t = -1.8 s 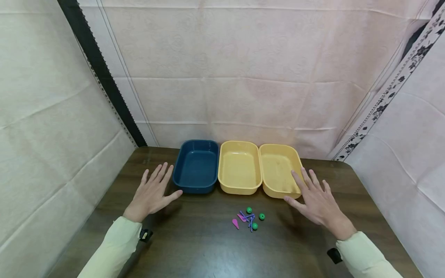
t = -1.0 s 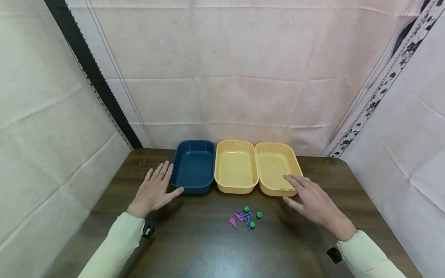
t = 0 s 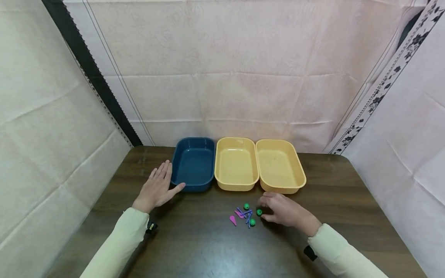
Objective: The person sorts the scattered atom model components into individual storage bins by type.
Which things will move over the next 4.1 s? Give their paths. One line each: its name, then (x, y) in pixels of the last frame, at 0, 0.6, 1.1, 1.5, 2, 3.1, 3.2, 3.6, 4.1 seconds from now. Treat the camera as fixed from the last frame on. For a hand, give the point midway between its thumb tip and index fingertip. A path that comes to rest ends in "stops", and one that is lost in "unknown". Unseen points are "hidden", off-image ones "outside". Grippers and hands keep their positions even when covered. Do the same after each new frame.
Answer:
green atom ball: (259, 212) (259, 207) (253, 193) (240, 179) (224, 170) (207, 177) (207, 177) hidden hidden
right hand: (259, 212) (257, 211) (251, 197) (239, 183) (222, 173) (206, 170) (207, 169) (218, 169) (238, 189)

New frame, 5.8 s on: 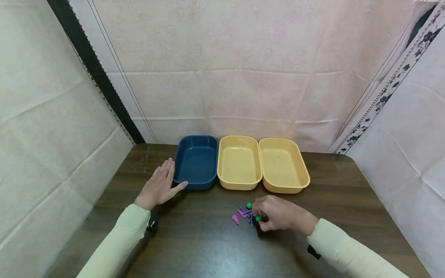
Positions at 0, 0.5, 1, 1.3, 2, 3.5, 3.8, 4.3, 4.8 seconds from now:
green atom ball: (258, 218) (253, 200) (242, 182) (236, 173) (221, 164) (210, 178) hidden hidden hidden
right hand: (257, 221) (253, 204) (241, 186) (235, 177) (219, 168) (219, 165) (228, 174) (239, 189) (246, 201)

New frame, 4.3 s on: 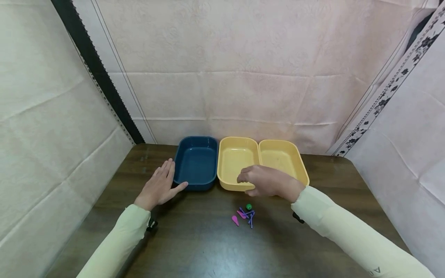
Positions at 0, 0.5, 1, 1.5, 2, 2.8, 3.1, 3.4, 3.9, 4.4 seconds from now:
green atom ball: (249, 207) (249, 207) (249, 207) (249, 205) (248, 204) (242, 190) (238, 184) (233, 177) (215, 169) (208, 170)
right hand: (239, 189) (246, 202) (248, 208) (247, 208) (247, 209) (241, 194) (237, 188) (231, 181) (214, 173) (205, 173)

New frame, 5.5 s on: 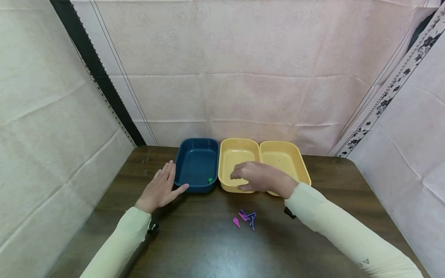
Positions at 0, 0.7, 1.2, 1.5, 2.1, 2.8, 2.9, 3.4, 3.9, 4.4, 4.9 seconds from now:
purple bond stick: (252, 220) (252, 220) (252, 220) (254, 221) (255, 223) (249, 214) (249, 213) (248, 203) (249, 179) (248, 165) (252, 181)
purple bond stick: (253, 225) (253, 225) (253, 225) (255, 226) (256, 225) (247, 217) (249, 216) stops
right hand: (233, 185) (250, 212) (253, 219) (255, 221) (256, 221) (251, 213) (250, 212) (250, 200) (252, 178) (248, 167) (251, 179)

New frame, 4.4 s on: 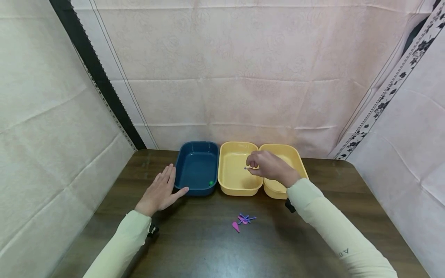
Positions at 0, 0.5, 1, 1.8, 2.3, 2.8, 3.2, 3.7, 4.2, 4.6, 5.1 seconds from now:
purple bond stick: (248, 168) (252, 183) stops
purple bond stick: (251, 219) (251, 219) (251, 219) (251, 219) (252, 218) (252, 215) (254, 203) (252, 181) (248, 173) (243, 180) (243, 180)
right hand: (248, 169) (250, 181) (256, 204) (253, 220) (254, 220) (256, 217) (259, 204) (257, 184) (251, 175) (246, 170) (249, 184)

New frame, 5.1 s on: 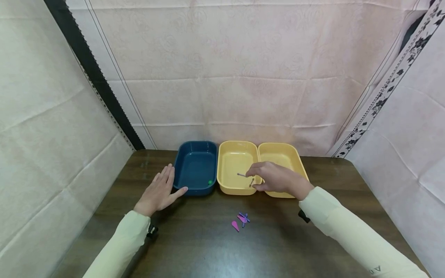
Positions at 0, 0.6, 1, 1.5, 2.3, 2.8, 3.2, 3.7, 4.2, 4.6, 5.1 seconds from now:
purple bond stick: (245, 220) (245, 220) (245, 220) (246, 220) (247, 213) (247, 199) (246, 187) (243, 178) stops
right hand: (248, 183) (249, 208) (246, 216) (246, 218) (248, 211) (250, 196) (249, 185) (248, 177) (248, 174) (253, 191) (252, 211)

